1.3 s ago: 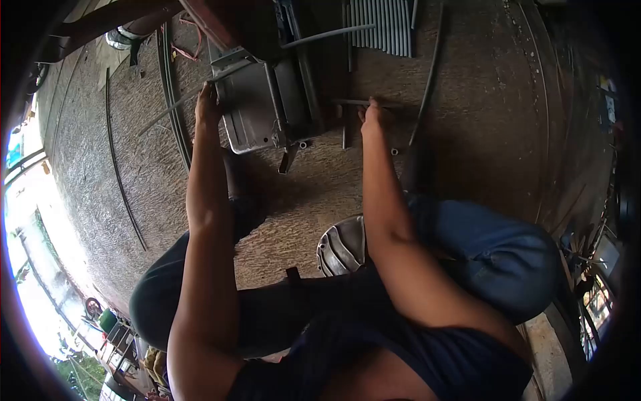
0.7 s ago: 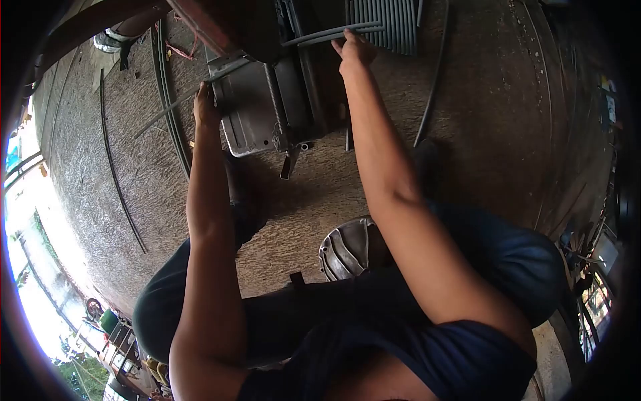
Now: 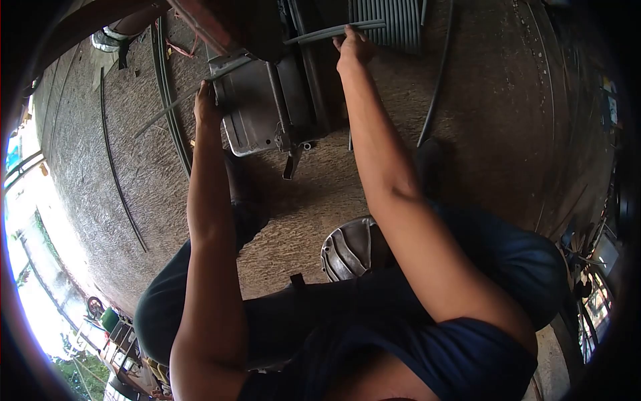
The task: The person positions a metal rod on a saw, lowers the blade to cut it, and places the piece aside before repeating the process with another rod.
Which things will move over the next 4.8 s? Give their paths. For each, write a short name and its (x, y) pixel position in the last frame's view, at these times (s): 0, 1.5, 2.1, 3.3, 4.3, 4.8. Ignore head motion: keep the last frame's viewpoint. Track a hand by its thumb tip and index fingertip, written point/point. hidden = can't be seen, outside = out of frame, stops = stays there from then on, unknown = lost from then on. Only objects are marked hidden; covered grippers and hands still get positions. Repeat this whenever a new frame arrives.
red chop saw head with handle: (226, 21) (226, 21) (226, 21) (226, 21) (234, 69) (240, 79)
left hand: (203, 81)/(212, 77) (204, 82)/(214, 78) (202, 82)/(212, 77) (137, 100)/(135, 95) (159, 130)/(106, 100) (188, 149)/(124, 122)
right hand: (346, 26)/(347, 28) (345, 24)/(347, 26) (346, 24)/(349, 25) (344, 28)/(346, 29) (339, 32)/(339, 29) (337, 36)/(342, 36)

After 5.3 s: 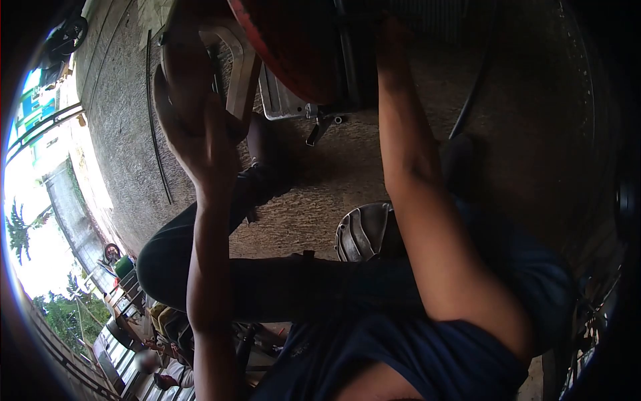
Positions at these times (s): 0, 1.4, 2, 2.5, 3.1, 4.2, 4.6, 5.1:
right hand: (386, 11)/(381, 17) (382, 12)/(381, 17) (380, 14)/(382, 20) (371, 12)/(381, 21) (377, 14)/(387, 22) stops

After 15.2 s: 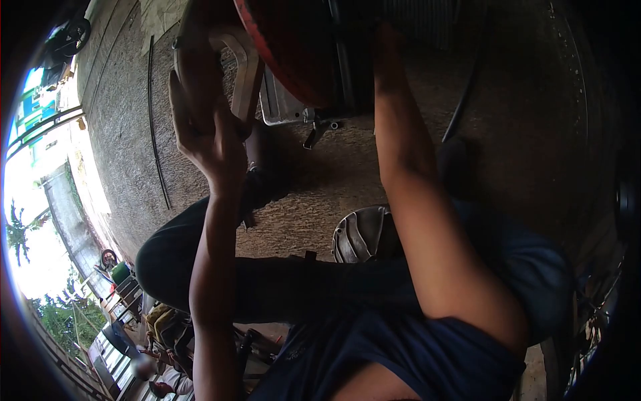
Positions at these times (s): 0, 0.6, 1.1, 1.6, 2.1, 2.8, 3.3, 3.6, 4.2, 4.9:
short grey metal rod: (376, 25) (376, 26) (379, 26) (395, 84) (414, 94) stops
red chop saw head with handle: (272, 48) (272, 50) (271, 52) (268, 50) (263, 51) (270, 59) stops
metal vise crank handle: (314, 136) (314, 136) (314, 136) (314, 136) (314, 137) (329, 137) (311, 134) (314, 135) (318, 140) (312, 138)
right hand: (378, 15)/(382, 18) (394, 21)/(396, 25) (401, 29)/(402, 33) (387, 75)/(390, 74) (298, 135)/(321, 117) (318, 140)/(335, 127) (302, 135)/(320, 121) (305, 127)/(319, 125) (320, 124)/(315, 125) (318, 127)/(335, 121)

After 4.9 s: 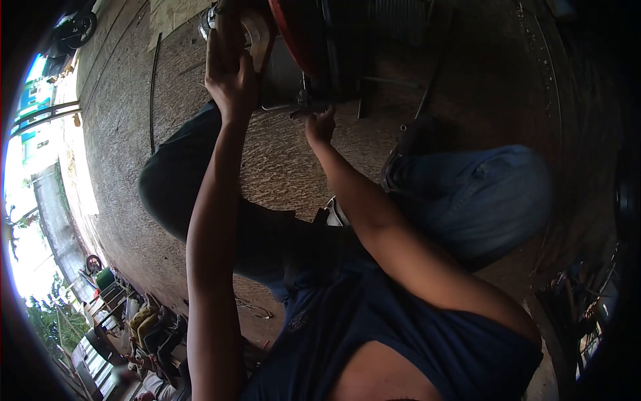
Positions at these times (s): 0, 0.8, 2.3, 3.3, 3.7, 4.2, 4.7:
right hand: (310, 107)/(324, 104) (316, 101)/(302, 107) (326, 101)/(341, 92) (312, 104)/(304, 106) (294, 112)/(313, 99) (300, 108)/(310, 107) (301, 109)/(307, 108)

